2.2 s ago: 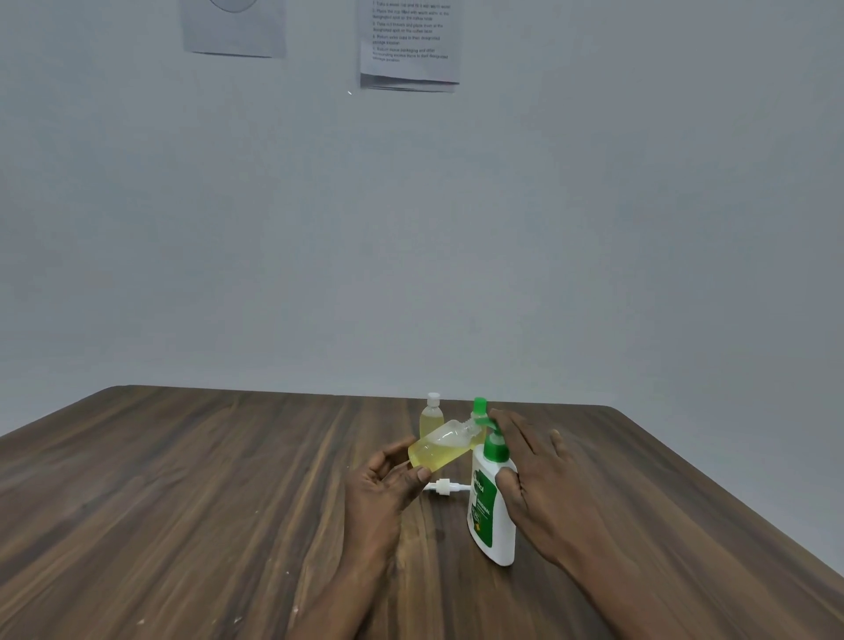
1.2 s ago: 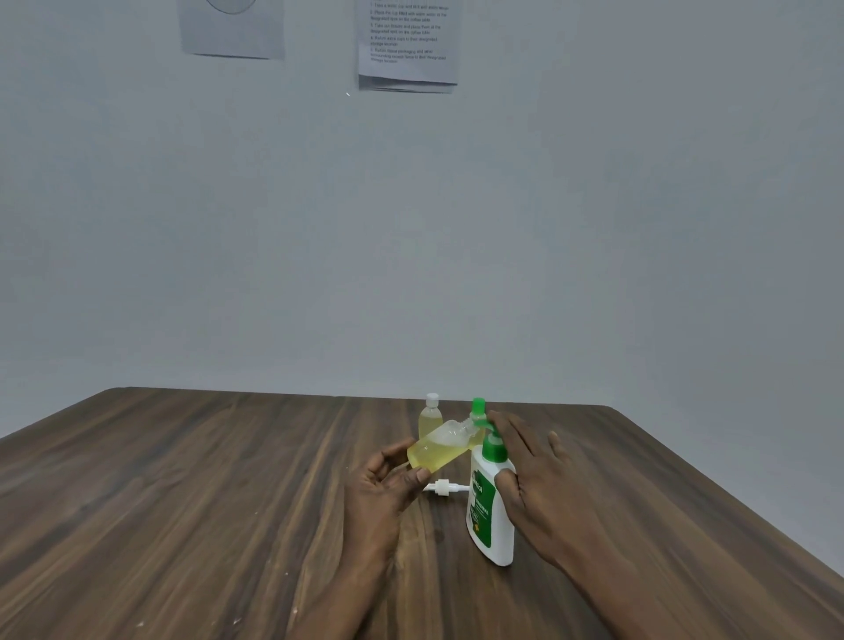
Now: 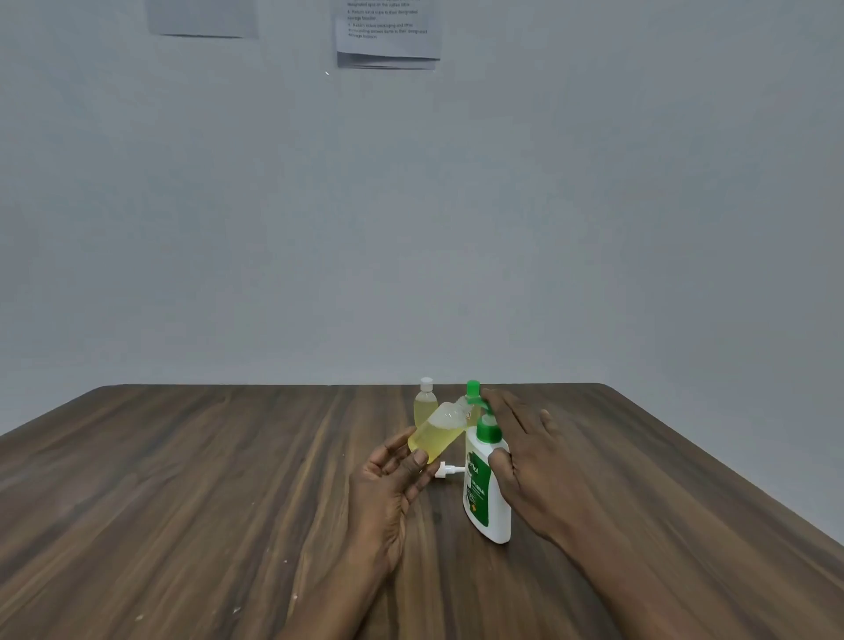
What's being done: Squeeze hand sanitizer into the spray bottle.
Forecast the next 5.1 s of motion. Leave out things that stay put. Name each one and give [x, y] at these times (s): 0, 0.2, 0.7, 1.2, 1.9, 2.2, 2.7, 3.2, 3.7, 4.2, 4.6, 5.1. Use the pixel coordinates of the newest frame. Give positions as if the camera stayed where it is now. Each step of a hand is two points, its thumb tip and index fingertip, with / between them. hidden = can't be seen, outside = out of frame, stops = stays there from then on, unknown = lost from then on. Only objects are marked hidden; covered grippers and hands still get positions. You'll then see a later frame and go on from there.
small clear spray bottle: [439, 430] [437, 430] [435, 431] [435, 433] [435, 432] [435, 432] [433, 433] [433, 432] [435, 432] [435, 432] [438, 432] [422, 430]
left hand: [425, 458]/[417, 435] [423, 458]/[414, 432] [422, 459]/[411, 431] [421, 462]/[411, 434] [420, 461]/[409, 432] [419, 462]/[409, 433] [419, 461]/[407, 431] [419, 462]/[407, 433] [420, 460]/[408, 432] [420, 459]/[409, 430] [423, 461]/[412, 436] [415, 461]/[426, 450]
right hand: [501, 449]/[483, 392] [501, 451]/[482, 398] [500, 451]/[482, 400] [498, 452]/[480, 400] [498, 452]/[483, 399] [500, 449]/[485, 391] [500, 449]/[486, 390] [498, 449]/[483, 392] [497, 450]/[481, 396] [496, 450]/[477, 399] [498, 449]/[485, 389] [479, 457]/[485, 390]

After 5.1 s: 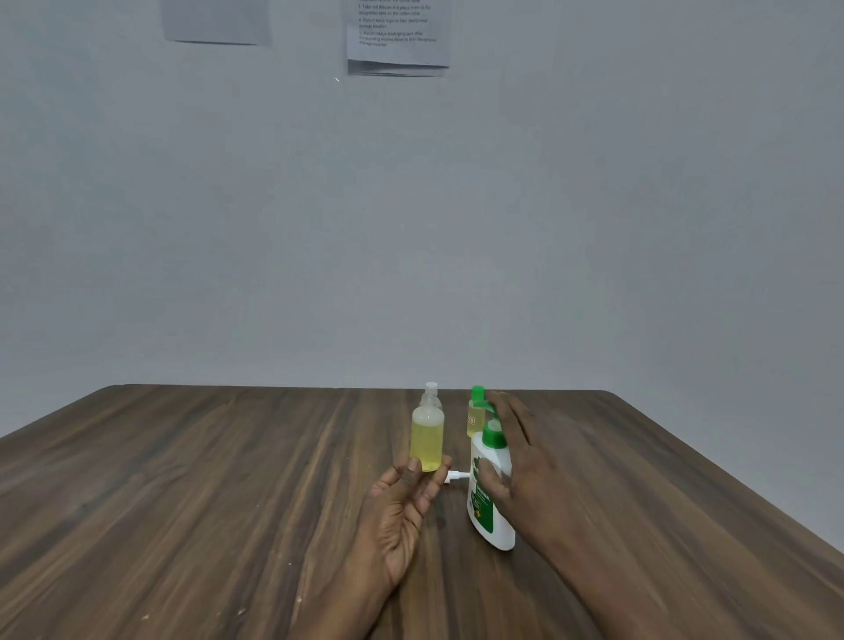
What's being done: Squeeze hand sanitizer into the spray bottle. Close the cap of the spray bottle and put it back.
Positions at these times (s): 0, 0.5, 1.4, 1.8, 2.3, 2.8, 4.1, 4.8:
small clear spray bottle: [427, 434] [428, 432] [415, 437] [391, 450] [385, 462] [407, 474] [407, 503] [409, 500]
white and green sanitizer pump bottle: [491, 484] [492, 482] [563, 475] stops
white pump cap with tube: [452, 475] [452, 475] [452, 475] [452, 475] [425, 474] [441, 370] [406, 454] [405, 455]
left hand: [421, 465]/[431, 454] [422, 463]/[421, 439] [417, 471]/[412, 443] [401, 490]/[384, 447] [395, 492]/[379, 458] [414, 508]/[399, 473] [421, 528]/[399, 498] [419, 527]/[394, 496]
right hand: [484, 463]/[491, 395] [475, 468]/[518, 402] [542, 476]/[571, 449] [469, 474]/[451, 453] [448, 477]/[434, 467] [439, 378]/[440, 355] [398, 468]/[408, 456] [410, 461]/[407, 457]

